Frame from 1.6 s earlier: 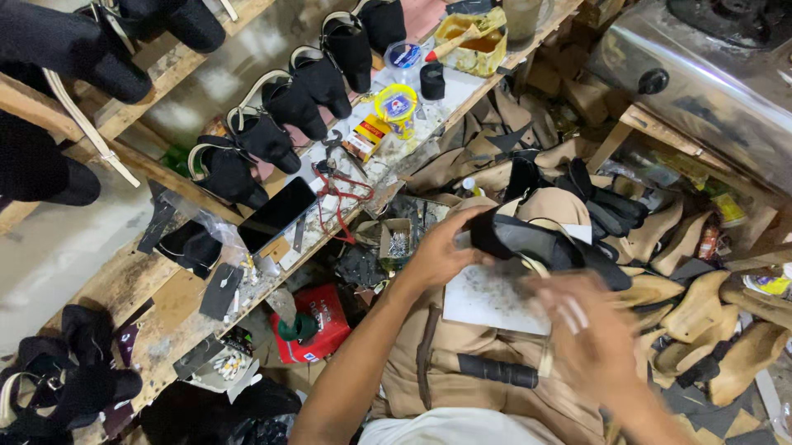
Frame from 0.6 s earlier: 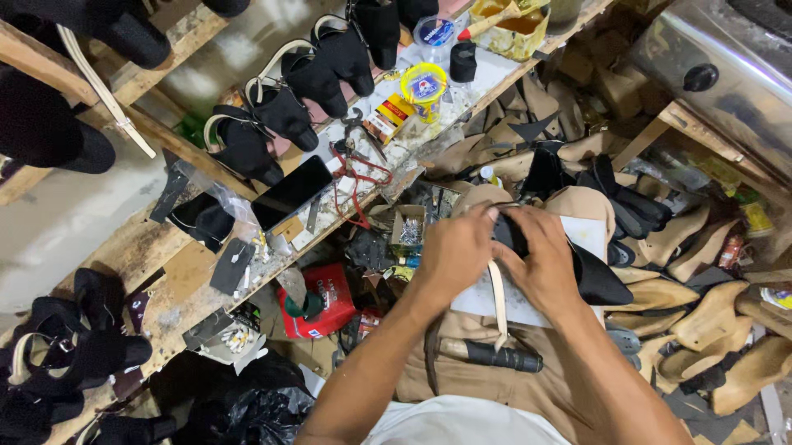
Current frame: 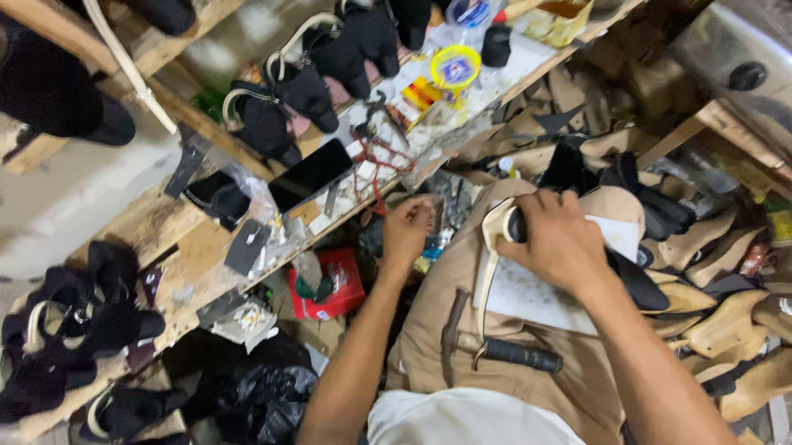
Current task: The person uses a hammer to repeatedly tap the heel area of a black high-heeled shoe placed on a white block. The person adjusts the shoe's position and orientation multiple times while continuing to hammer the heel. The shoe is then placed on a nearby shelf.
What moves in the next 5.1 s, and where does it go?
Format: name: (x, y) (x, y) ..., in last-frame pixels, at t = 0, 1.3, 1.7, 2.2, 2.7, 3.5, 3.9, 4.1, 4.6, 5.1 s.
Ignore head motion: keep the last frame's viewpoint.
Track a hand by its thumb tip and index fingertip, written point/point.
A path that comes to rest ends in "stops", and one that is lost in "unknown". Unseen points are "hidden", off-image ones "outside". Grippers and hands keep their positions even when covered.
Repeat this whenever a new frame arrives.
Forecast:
black high-heeled shoe with cream strap: (600, 262) (576, 253) (571, 249) (575, 251) (566, 247) (560, 245) (569, 250) stops
hammer with black-wrapped handle: (493, 349) (488, 365) (611, 322) (630, 280) (599, 265) (587, 253) (618, 256) (654, 254) (647, 269) (598, 272)
left hand: (438, 211)/(441, 204) (431, 214)/(435, 208) (508, 224)/(513, 207) (523, 232)/(517, 198) (527, 239)/(501, 190) (528, 260)/(511, 199) (470, 223)/(464, 195) (437, 208)/(434, 209) (426, 212)/(428, 213) (425, 215)/(423, 207)
right hand: (496, 245)/(518, 202) (504, 390)/(490, 362) (577, 351)/(574, 302) (603, 303)/(620, 256) (591, 288)/(598, 253) (599, 281)/(600, 300) (611, 282)/(599, 302) (651, 281)/(612, 316) (643, 289)/(607, 309) (595, 294)/(584, 316)

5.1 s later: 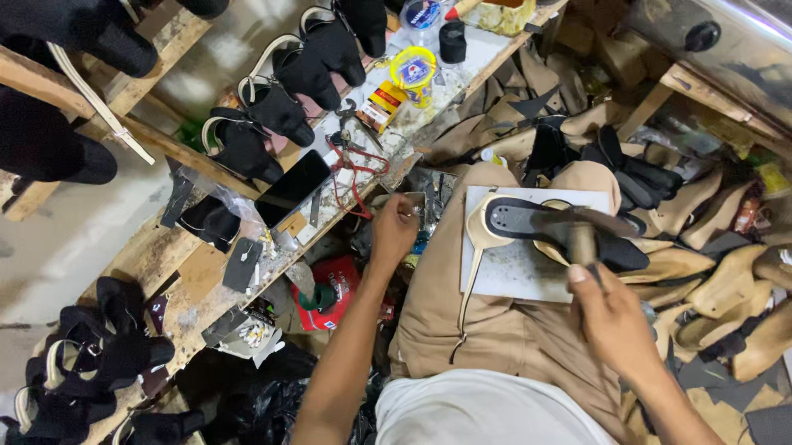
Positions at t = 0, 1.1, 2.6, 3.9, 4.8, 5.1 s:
hammer with black-wrapped handle: (582, 247) (539, 262) (598, 227) (582, 217) (627, 244) (572, 245)
left hand: (415, 215)/(412, 208) (493, 228)/(492, 193) (419, 209)/(420, 209) (482, 216)/(486, 199) (508, 218)/(504, 184) (507, 219)/(504, 184)
right hand: (583, 270)/(577, 293) (548, 282)/(554, 258) (597, 247)/(584, 278) (549, 246)/(556, 254) (601, 256)/(585, 266) (586, 261)/(580, 279)

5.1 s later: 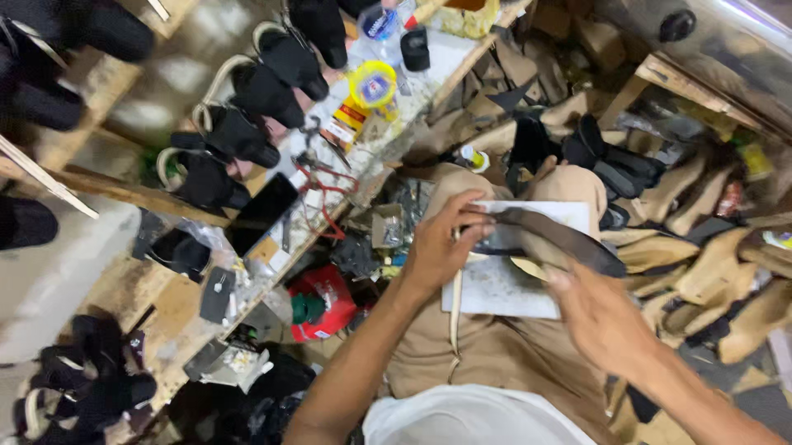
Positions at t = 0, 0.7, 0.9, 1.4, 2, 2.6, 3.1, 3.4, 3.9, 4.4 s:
black high-heeled shoe with cream strap: (532, 241) (538, 246) (539, 241) (521, 183) (468, 147) (567, 221) (521, 234) (535, 239) (512, 234) (493, 238)
hammer with black-wrapped handle: (551, 253) (678, 270) (533, 257) (608, 328) (527, 306) (520, 320) (510, 339) stops
left hand: (485, 229)/(480, 193) (486, 266)/(470, 189) (487, 259)/(471, 185) (451, 214)/(449, 178) (413, 196)/(466, 185) (453, 243)/(449, 207) (432, 229)/(423, 206) (463, 232)/(465, 206) (428, 232)/(413, 190) (476, 274)/(452, 211)
right hand: (564, 271)/(560, 287) (613, 289)/(602, 291) (555, 280)/(564, 290) (575, 320)/(567, 318) (535, 308)/(549, 277) (543, 242)/(519, 236) (476, 271)/(470, 224) (475, 261)/(480, 216) (485, 261)/(490, 206) (532, 255)/(516, 243)

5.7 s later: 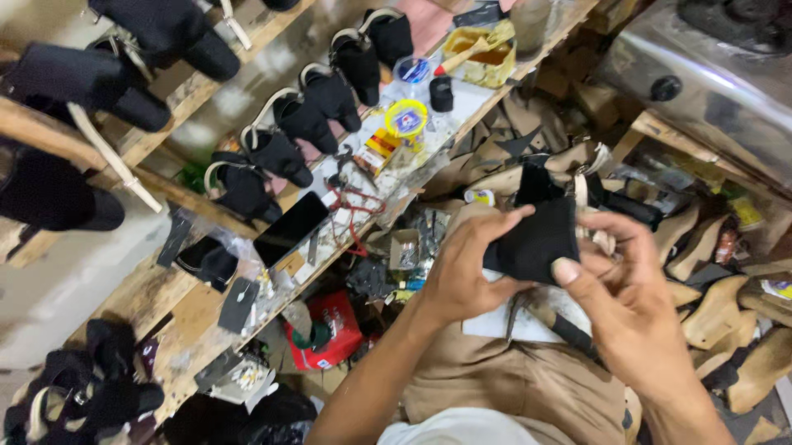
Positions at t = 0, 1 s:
black high-heeled shoe with cream strap: (538, 245) outside
hammer with black-wrapped handle: (557, 324) (537, 270)
left hand: (533, 277)/(513, 217) (539, 283)/(550, 261)
right hand: (570, 270)/(588, 229) (473, 39)/outside

